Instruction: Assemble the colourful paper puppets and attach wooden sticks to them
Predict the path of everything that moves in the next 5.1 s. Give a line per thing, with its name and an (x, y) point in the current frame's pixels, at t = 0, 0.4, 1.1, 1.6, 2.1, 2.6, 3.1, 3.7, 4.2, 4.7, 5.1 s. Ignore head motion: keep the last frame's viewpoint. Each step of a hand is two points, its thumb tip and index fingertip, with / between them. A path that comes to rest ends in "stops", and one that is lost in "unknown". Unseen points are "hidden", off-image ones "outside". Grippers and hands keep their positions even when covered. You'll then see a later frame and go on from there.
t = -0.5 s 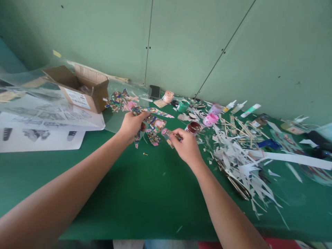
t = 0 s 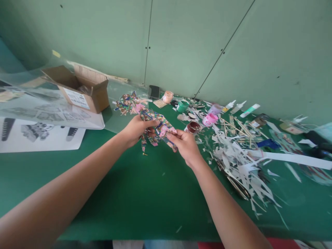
colourful paper puppet leg piece: (170, 138) (172, 137) (186, 128) (170, 137) stops
left hand: (162, 122)/(157, 124) (165, 123)/(162, 127) (161, 127)/(157, 131) (165, 123)/(161, 126) (168, 126)/(163, 127) (168, 127)/(161, 126) (165, 125)/(161, 125) (167, 126)/(162, 126) stops
right hand: (167, 133)/(167, 135) (172, 129)/(171, 132) (190, 124)/(194, 116) (172, 133)/(174, 129) (168, 133)/(172, 130) (168, 133)/(171, 130) (171, 132)/(174, 129) (170, 132)/(173, 129) (169, 133)/(172, 129) (169, 134)/(171, 129) (170, 133)/(171, 135)

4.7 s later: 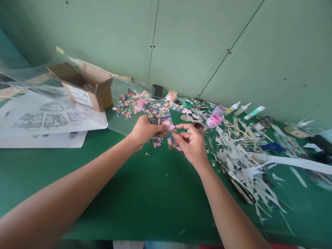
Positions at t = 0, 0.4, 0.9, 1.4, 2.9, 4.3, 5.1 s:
colourful paper puppet: (148, 109) (148, 109) (149, 109) (151, 110) (147, 111) (154, 116) (152, 121)
left hand: (172, 127)/(165, 126) (173, 126)/(168, 126) (174, 126)/(168, 127) (175, 130)/(168, 129) (165, 129)/(161, 128) (170, 133)/(167, 131) (169, 131)/(166, 131)
right hand: (173, 134)/(176, 130) (174, 134)/(175, 136) (173, 134)/(173, 131) (172, 135)/(173, 131) (175, 133)/(175, 130) (172, 134)/(172, 137) (174, 133)/(171, 133)

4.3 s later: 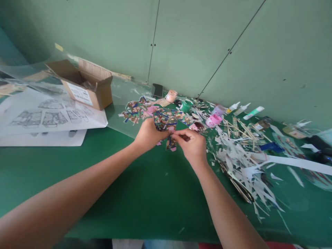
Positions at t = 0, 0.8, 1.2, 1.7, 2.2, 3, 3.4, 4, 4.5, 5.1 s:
colourful paper puppet: (155, 115) (153, 120) (154, 123) (145, 146) (145, 147) (146, 150) (147, 151) (147, 149) (147, 152) (149, 127)
colourful paper puppet leg piece: (171, 140) (172, 139) (173, 141) hidden hidden hidden hidden (174, 151) (173, 146) (172, 142)
left hand: (170, 132)/(167, 131) (170, 130)/(167, 130) (172, 133)/(168, 131) (172, 145)/(175, 135) (174, 141)/(176, 134) (176, 145)/(175, 141) (175, 146)/(174, 141) (175, 143)/(173, 140) (175, 144)/(173, 139) (172, 132)/(167, 131)
right hand: (173, 134)/(172, 136) (174, 133)/(171, 132) (175, 132)/(177, 131) (178, 135)/(174, 135) (178, 136)/(173, 132) (176, 139)/(173, 134) (176, 139)/(176, 134) (177, 139)/(172, 135) (177, 138)/(173, 136) (173, 131)/(170, 133)

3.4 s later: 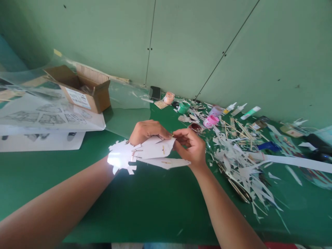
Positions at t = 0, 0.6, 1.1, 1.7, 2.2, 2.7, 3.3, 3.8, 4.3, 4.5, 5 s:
colourful paper puppet: (144, 153) (144, 151) (144, 154) (146, 129) (145, 125) (147, 115) (139, 157) (123, 129) (118, 137) (119, 131) (120, 128)
colourful paper puppet leg piece: hidden (170, 153) (170, 148) (169, 144) (170, 138) (171, 144) (162, 226) (132, 175) (133, 177) (136, 170) (136, 167)
left hand: (172, 148)/(171, 143) (171, 145)/(170, 142) (171, 146)/(169, 141) (169, 134)/(165, 133) (168, 129)/(163, 128) (174, 133)/(166, 135) (162, 197)/(157, 189) (135, 157)/(131, 149) (136, 156)/(125, 150) (137, 148)/(126, 150) (139, 147)/(128, 146)
right hand: (172, 141)/(173, 136) (174, 141)/(169, 137) (173, 140)/(170, 138) (170, 133)/(167, 135) (171, 132)/(168, 131) (172, 137)/(169, 136) (169, 217)/(164, 200) (218, 183)/(204, 181) (227, 157)/(228, 154) (237, 147)/(230, 149) (224, 148)/(231, 142)

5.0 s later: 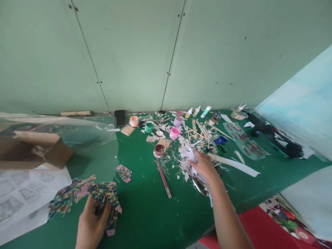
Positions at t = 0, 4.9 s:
right hand: (189, 161)/(194, 151) (197, 127)/(197, 124)

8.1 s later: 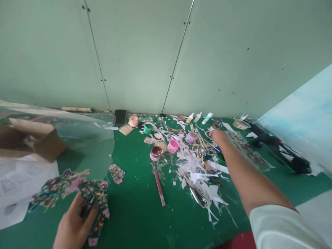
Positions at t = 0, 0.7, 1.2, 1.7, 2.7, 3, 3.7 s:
colourful paper puppet: (78, 187) (76, 189) (77, 189) (78, 188) (63, 198) (69, 198) (65, 145)
colourful paper puppet leg piece: (96, 232) (101, 224) (101, 223) (101, 223) (91, 232) (92, 239) (106, 156)
right hand: (212, 137)/(209, 137) (209, 138)/(208, 139) (211, 137)/(210, 139) (205, 139)/(207, 137) (128, 164)/(124, 163) (130, 167)/(127, 165) (134, 164)/(130, 165)

